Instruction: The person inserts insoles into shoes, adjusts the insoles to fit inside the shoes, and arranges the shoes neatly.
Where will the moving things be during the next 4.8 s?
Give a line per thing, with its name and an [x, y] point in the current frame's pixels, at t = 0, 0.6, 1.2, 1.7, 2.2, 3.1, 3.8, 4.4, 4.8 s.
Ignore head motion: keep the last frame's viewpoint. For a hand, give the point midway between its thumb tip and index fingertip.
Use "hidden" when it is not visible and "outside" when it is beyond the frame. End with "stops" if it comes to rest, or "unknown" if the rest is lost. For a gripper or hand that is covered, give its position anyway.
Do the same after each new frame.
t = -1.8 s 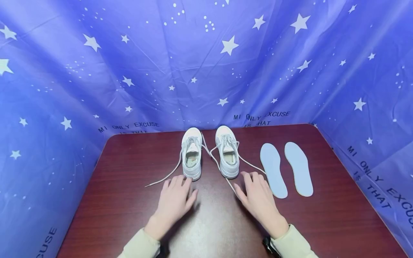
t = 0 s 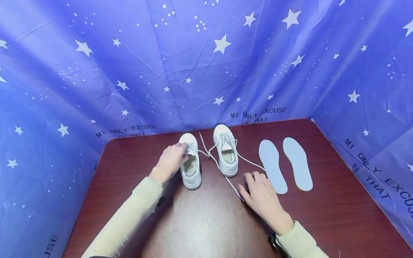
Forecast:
white sneaker: [190, 161] [192, 174] [196, 187] [200, 194] stops
light blue insole: [298, 163] [298, 163] [298, 163] [298, 163] [298, 163] [296, 163] [297, 157] [294, 161] [288, 163]
left hand: [189, 154] [191, 168] [195, 183] [199, 192] [201, 192] stops
right hand: [250, 182] [253, 181] [261, 181] [277, 171] [300, 152] [302, 152] [304, 148] [297, 147] [288, 147]

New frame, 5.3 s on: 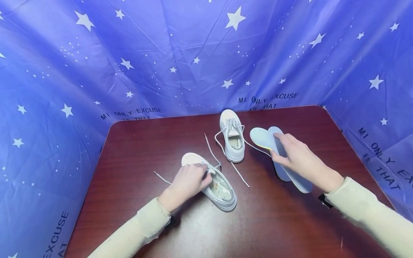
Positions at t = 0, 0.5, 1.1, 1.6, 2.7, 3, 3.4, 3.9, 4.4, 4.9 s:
light blue insole: [283, 159] [274, 170] [271, 185] [269, 192] [266, 199] [263, 198] [261, 195] [255, 193] [253, 193] [252, 193]
right hand: [280, 143] [270, 156] [261, 171] [258, 180] [251, 187] [248, 187] [248, 186] [240, 182] [238, 185] [247, 189]

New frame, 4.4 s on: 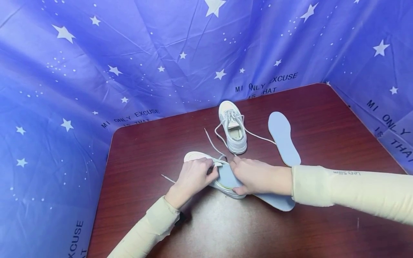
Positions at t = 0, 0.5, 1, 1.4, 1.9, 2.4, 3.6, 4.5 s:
light blue insole: [253, 185] [252, 185] [248, 181] [244, 179] [238, 177] [236, 179] [236, 179] [236, 182]
right hand: [239, 179] [248, 181] [246, 178] [247, 178] [244, 178] stops

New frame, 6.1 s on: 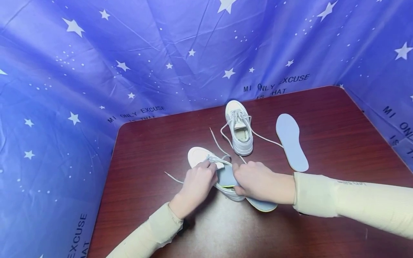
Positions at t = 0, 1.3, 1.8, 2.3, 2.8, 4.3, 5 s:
light blue insole: [234, 182] [227, 182] [227, 182] [226, 181] [224, 178] [220, 178] hidden
right hand: [244, 181] [237, 184] [236, 188] [242, 191] [240, 189] [235, 187] [229, 182]

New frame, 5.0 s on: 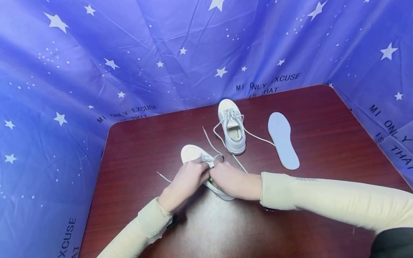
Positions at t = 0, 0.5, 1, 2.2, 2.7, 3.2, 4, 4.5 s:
white sneaker: [207, 173] [207, 172] [206, 172] [204, 173] [195, 164] [182, 149] [174, 137] [174, 136]
light blue insole: hidden hidden hidden hidden [196, 169] [182, 153] [174, 140] [174, 140]
left hand: [214, 174] [214, 173] [211, 174] [209, 174] [191, 158] [177, 143] [172, 132] [177, 136]

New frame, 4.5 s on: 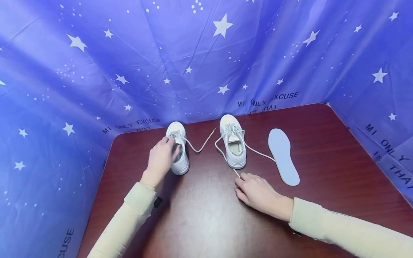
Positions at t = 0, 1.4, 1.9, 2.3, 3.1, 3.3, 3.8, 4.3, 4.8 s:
white sneaker: [233, 142] [233, 142] [233, 141] [232, 143] [226, 165] [227, 171] [225, 182] [224, 189] [223, 192]
left hand: [180, 146] [240, 139] [238, 135] [234, 136] [225, 157] [224, 164] [225, 175] [224, 183] [223, 188]
right hand: [244, 189] [268, 177] [268, 173] [271, 173] [270, 172] [270, 172] [268, 170] [269, 170] [275, 162]

